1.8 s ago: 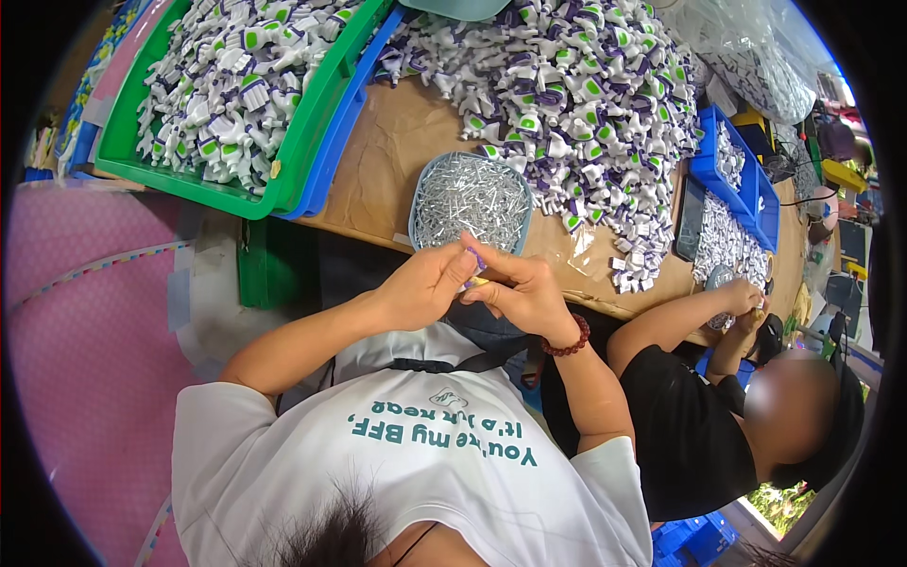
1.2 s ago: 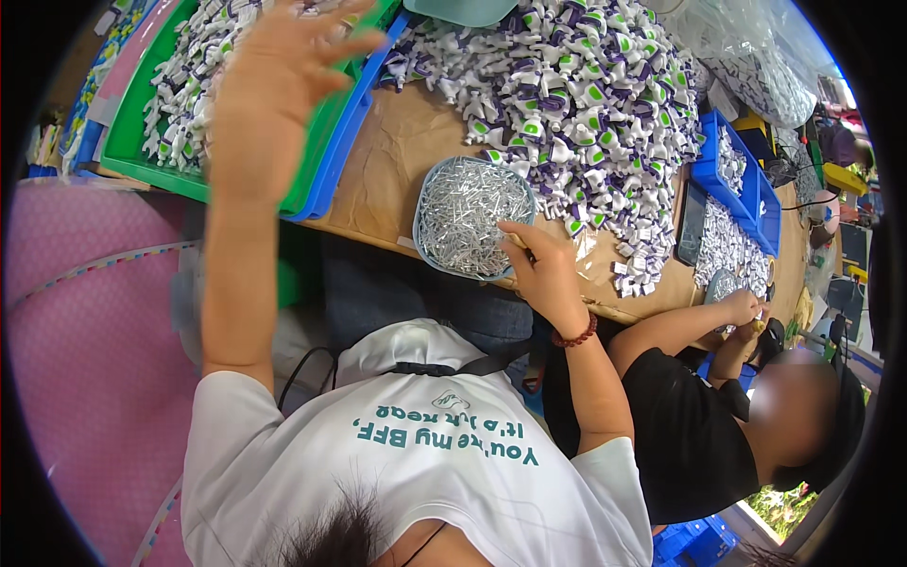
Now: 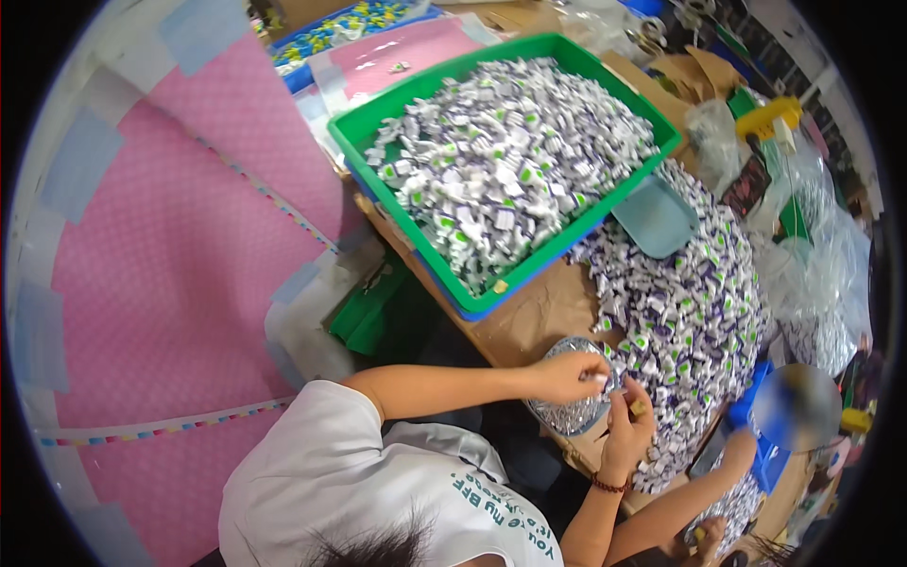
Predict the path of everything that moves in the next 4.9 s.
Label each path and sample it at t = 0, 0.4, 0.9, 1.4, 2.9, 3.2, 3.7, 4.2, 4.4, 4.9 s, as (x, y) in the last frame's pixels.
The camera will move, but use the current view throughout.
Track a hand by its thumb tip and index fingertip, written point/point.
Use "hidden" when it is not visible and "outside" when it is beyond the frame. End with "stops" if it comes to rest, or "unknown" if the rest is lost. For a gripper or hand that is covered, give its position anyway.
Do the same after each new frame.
small yellow-handled tool: (636, 407) (640, 401) (631, 312) (534, 235) (522, 227) (575, 291) (656, 430) (627, 440) (624, 441) (633, 434)
white and purple plastic toy gun: (400, 67) (400, 67) (400, 67) (400, 67) (531, 9) hidden hidden hidden hidden hidden
white and purple plastic toy gun: (607, 380) (602, 371) (527, 53) hidden hidden (549, 45) (633, 383) (605, 408) (596, 407) (558, 385)
left hand: (602, 388)/(606, 380) (600, 382)/(607, 369) (531, 58)/(528, 56) (400, 43)/(402, 41) (512, 9)/(512, 8) (560, 25)/(558, 32) (630, 385)/(636, 374) (604, 410)/(610, 401) (596, 414)/(603, 402) (557, 386)/(567, 377)
right hand: (617, 401)/(627, 387) (615, 391)/(618, 385) (610, 290)/(608, 289) (535, 225)/(531, 207) (531, 228)/(527, 206) (567, 270)/(570, 255) (634, 411)/(634, 409) (607, 421)/(609, 418) (601, 421)/(607, 416) (627, 427)/(631, 422)

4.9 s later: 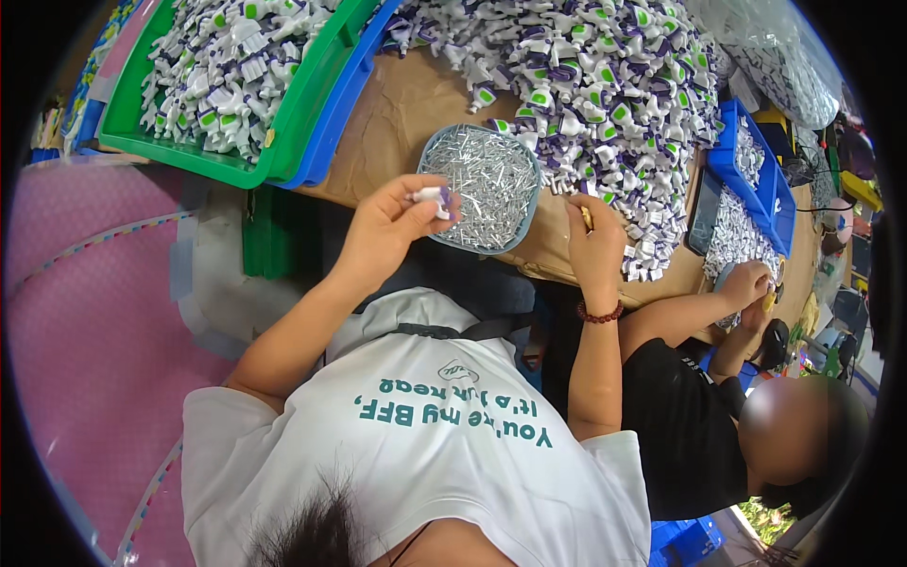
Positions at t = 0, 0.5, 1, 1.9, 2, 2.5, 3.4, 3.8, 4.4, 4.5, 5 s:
small yellow-handled tool: (587, 218) (552, 196) (576, 239) (550, 277) (543, 284) (623, 251) (578, 242) (576, 244) (569, 248) (566, 246) (538, 214)
white and purple plastic toy gun: (434, 200) (471, 217) (504, 226) (495, 240) (492, 242) (492, 244) (493, 230) (492, 230) (496, 237) (494, 237) (482, 223)
thin white plastic lever: hidden hidden (525, 222) (510, 251) (507, 255) (515, 255) (515, 241) (514, 241) hidden hidden hidden
left hand: (431, 203)/(443, 185) (473, 223)/(481, 208) (502, 226)/(511, 221) (492, 235)/(502, 237) (492, 238)/(502, 240) (497, 245)/(502, 241) (492, 229)/(500, 228) (491, 229)/(499, 229) (494, 243)/(498, 232) (494, 247)/(497, 235) (482, 228)/(488, 237)
right hand: (575, 212)/(577, 203) (559, 196)/(559, 182) (534, 229)/(531, 222) (521, 261)/(521, 252) (518, 265)/(519, 257) (628, 255)/(630, 243) (527, 231)/(530, 216) (527, 232)/(529, 219) (523, 243)/(522, 236) (520, 242)/(520, 236) (527, 238)/(532, 188)

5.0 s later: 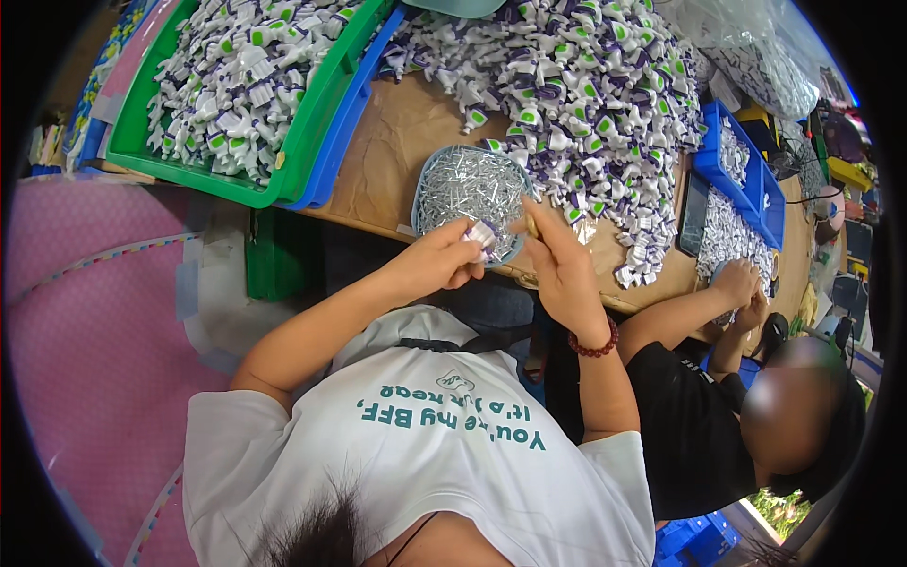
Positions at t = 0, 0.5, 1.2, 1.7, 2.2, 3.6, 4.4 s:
small yellow-handled tool: (531, 225) (495, 276) (484, 271) (530, 245) (516, 252) (507, 219) (531, 247)
white and purple plastic toy gun: (480, 237) (486, 249) (481, 260) hidden hidden hidden hidden
white and purple plastic toy gun: hidden hidden hidden hidden hidden (447, 80) (480, 219)
left hand: (481, 241)/(486, 250) (487, 227)/(494, 261) (482, 250)/(491, 280) outside (401, 127)/(397, 95) (439, 88)/(449, 70) (475, 220)/(488, 208)
right hand: (522, 248)/(524, 201) (489, 288)/(493, 227) (484, 282)/(479, 243) (518, 253)/(510, 231) (507, 259)/(506, 242) (511, 228)/(513, 221) (499, 240)/(501, 232)

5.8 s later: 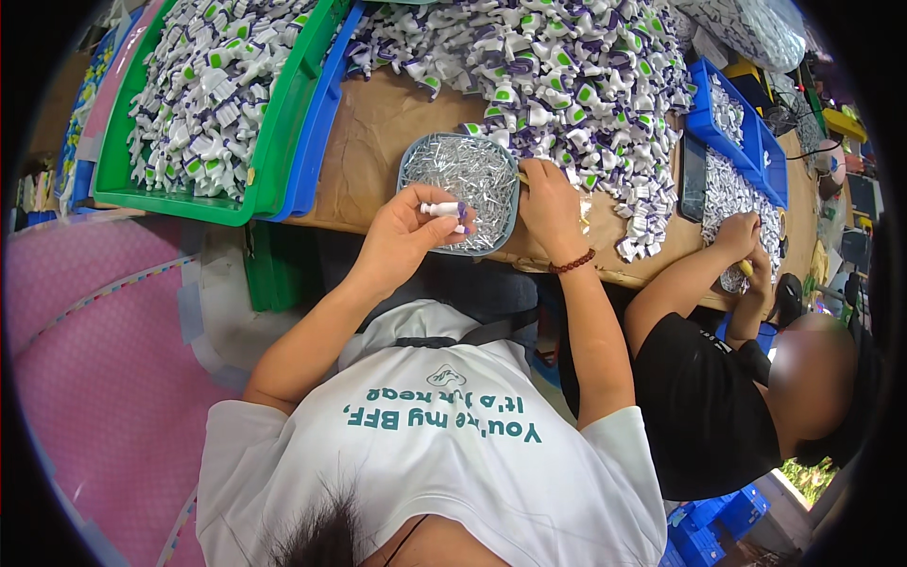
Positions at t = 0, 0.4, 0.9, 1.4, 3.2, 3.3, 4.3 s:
small yellow-handled tool: (523, 177) (550, 194) (553, 222) (555, 241) (624, 242) (618, 237) (570, 219)
white and purple plastic toy gun: (449, 213) (462, 214) (481, 219) (482, 228) (486, 238) (484, 237) (483, 223)
thin white plastic lever: hidden hidden (506, 217) (500, 239) (510, 246) (508, 245) (507, 234)
small white plastic toy piece: hidden hidden hidden hidden (610, 228) (606, 222) (528, 205)
left hand: (452, 218)/(452, 203) (459, 213)/(465, 202) (467, 214)/(482, 210) (470, 222)/(485, 225) (490, 248)/(498, 224) (489, 247)/(497, 224) (478, 221)/(491, 214)
right hand: (529, 185)/(527, 169) (539, 195)/(542, 182) (509, 229)/(507, 214) (506, 251)/(506, 235) (608, 241)/(621, 237) (604, 235)/(616, 231) (528, 216)/(522, 202)

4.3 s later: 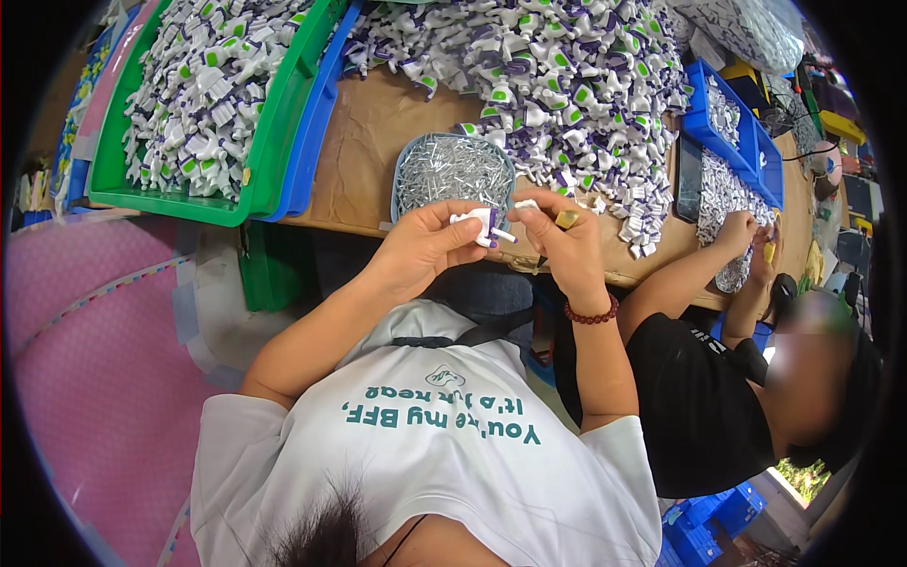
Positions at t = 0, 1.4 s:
small yellow-handled tool: (565, 220) (531, 235)
left hand: (474, 222)/(487, 215) (476, 250)/(476, 235)
right hand: (524, 217)/(518, 203) (502, 237)/(499, 230)

